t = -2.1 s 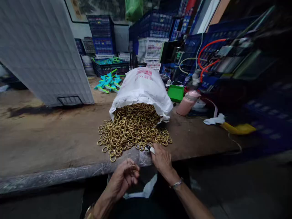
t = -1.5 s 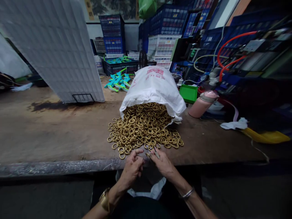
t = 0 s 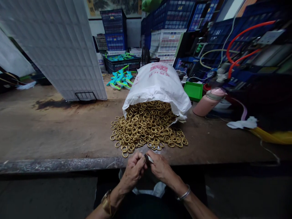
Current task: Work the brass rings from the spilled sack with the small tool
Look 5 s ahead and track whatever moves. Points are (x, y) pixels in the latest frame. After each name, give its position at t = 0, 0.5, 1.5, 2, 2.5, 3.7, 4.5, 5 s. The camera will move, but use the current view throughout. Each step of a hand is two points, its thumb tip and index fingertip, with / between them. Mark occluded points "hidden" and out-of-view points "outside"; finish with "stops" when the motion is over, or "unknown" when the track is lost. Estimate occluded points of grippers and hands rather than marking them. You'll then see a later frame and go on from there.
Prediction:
small white tool with black tip: (149, 158) (159, 142) (153, 149) (149, 151) (152, 150) (153, 149) (154, 147) (150, 152)
handful of brass rings: (145, 158) (138, 172) (146, 148) (144, 148) (144, 151) (145, 149) (145, 152) (144, 153)
left hand: (145, 156)/(144, 164) (143, 156)/(144, 162) (146, 148)/(146, 151) (143, 145)/(143, 150) (142, 146)/(143, 144) (145, 149)/(146, 151) (146, 152)/(146, 156) (143, 150)/(142, 155)
right hand: (152, 161)/(147, 161) (159, 144)/(159, 141) (148, 148)/(148, 149) (146, 152)/(144, 144) (147, 149)/(144, 146) (145, 146)/(147, 152) (147, 145)/(149, 154) (152, 154)/(146, 150)

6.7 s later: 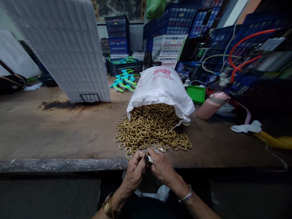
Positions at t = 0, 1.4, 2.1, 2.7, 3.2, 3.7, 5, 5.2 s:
small white tool with black tip: (149, 159) (156, 156) (151, 154) (155, 149) (154, 148) (153, 150) (147, 154) (152, 152)
handful of brass rings: (145, 158) (144, 160) (143, 154) (146, 152) (145, 153) (144, 154) (140, 164) (140, 162)
left hand: (146, 157)/(145, 162) (143, 160)/(141, 164) (141, 152)/(141, 158) (148, 152)/(147, 157) (147, 151)/(145, 155) (144, 150)/(143, 154) (142, 151)/(140, 155) (142, 150)/(140, 154)
right hand: (154, 163)/(147, 158) (149, 156)/(149, 156) (145, 153)/(143, 153) (148, 148)/(149, 152) (148, 150)/(148, 151) (148, 149)/(148, 151) (152, 159)/(147, 155) (155, 156)/(150, 153)

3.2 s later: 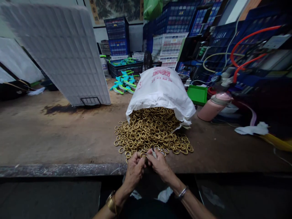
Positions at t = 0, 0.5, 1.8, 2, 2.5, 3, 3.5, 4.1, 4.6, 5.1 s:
small white tool with black tip: (154, 153) (153, 154) (147, 159) (152, 156) (151, 157) (151, 156) (150, 157) (151, 156) (151, 156) (146, 161)
handful of brass rings: (144, 158) (144, 159) (139, 170) (139, 169) (142, 160) (141, 159) (143, 159) (142, 160) (143, 161) (140, 160)
left hand: (146, 156)/(145, 160) (143, 155)/(142, 159) (141, 157)/(139, 160) (140, 156)/(139, 159) (143, 157)/(143, 159) (144, 157)/(142, 161) (140, 156)/(142, 161) (142, 159)/(144, 163) (143, 160)/(144, 164) (142, 160)/(141, 165)
right hand: (147, 154)/(148, 156) (147, 153)/(147, 156) (152, 164)/(146, 160) (155, 160)/(150, 157) (144, 155)/(144, 158) (144, 155)/(145, 161) (144, 155)/(145, 161) (144, 155)/(145, 161) (146, 154)/(146, 160) (151, 165)/(144, 163)

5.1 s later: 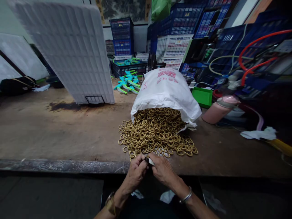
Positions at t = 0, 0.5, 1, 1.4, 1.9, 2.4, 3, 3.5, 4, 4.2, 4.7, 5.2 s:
small white tool with black tip: (150, 161) (168, 149) (163, 147) (160, 151) (155, 155) (153, 156) (155, 156) (149, 165) (150, 162) (160, 156) (164, 147) (167, 149)
handful of brass rings: (145, 160) (149, 166) (144, 169) (140, 170) (142, 164) (144, 169) (143, 171) (143, 175) (143, 181) (147, 194) hidden hidden
left hand: (148, 159)/(146, 165) (148, 161)/(150, 167) (146, 162)/(149, 162) (143, 157)/(142, 160) (145, 155)/(145, 159) (147, 159)/(147, 166) (146, 161)/(145, 168) (146, 164)/(144, 169) (147, 169)/(146, 176) (153, 184)/(151, 189) (145, 175)/(145, 176) (150, 178)/(149, 181)
right hand: (156, 166)/(149, 163) (166, 149)/(166, 149) (164, 148)/(162, 149) (153, 151)/(154, 153) (148, 154)/(150, 157) (147, 156)/(149, 161) (149, 153)/(150, 160) (155, 169)/(148, 167) (158, 166)/(152, 162) (165, 160)/(159, 156) (166, 148)/(166, 147) (166, 149)/(164, 148)

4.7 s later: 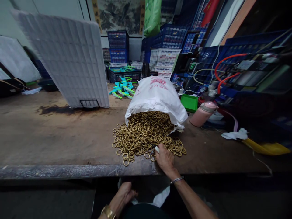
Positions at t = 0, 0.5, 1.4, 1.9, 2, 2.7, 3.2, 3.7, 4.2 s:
small white tool with black tip: (156, 148) (159, 150) (155, 161) (153, 164) (153, 163) (147, 169) (147, 157) (140, 152) (143, 154)
handful of brass rings: hidden hidden (146, 169) (146, 169) (146, 168) (143, 167) (140, 171) (137, 171) (131, 178)
left hand: (138, 178)/(138, 179) (143, 180)/(142, 183) (145, 171)/(149, 169) (146, 169)/(146, 173) (146, 168)/(145, 173) (143, 165)/(142, 169) (141, 169)/(141, 173) (136, 166)/(139, 166) (134, 163)/(133, 171)
right hand: (158, 150)/(158, 148) (157, 150)/(156, 149) (147, 164)/(146, 167) (146, 163)/(147, 171) (146, 163)/(147, 172) (148, 172)/(143, 171) (151, 160)/(147, 157) (144, 153)/(143, 150) (147, 156)/(143, 154)

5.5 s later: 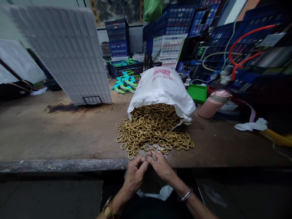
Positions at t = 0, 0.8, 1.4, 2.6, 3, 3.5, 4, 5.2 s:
small white tool with black tip: (153, 156) (153, 154) (156, 156) (146, 163) (148, 155) (152, 154) (153, 152) (149, 151)
handful of brass rings: (146, 159) (146, 158) (146, 158) (144, 158) (142, 162) (144, 162) (143, 161) (135, 174)
left hand: (148, 161)/(146, 169) (147, 158)/(146, 166) (144, 158)/(145, 165) (145, 159)/(144, 163) (143, 159)/(143, 165) (143, 161)/(143, 168) (141, 160)/(141, 165) (138, 163)/(138, 167)
right hand: (147, 155)/(149, 161) (147, 153)/(147, 159) (149, 154)/(148, 158) (153, 164)/(147, 162) (156, 157)/(151, 154) (144, 154)/(145, 161) (144, 153)/(147, 161) (151, 152)/(149, 149)

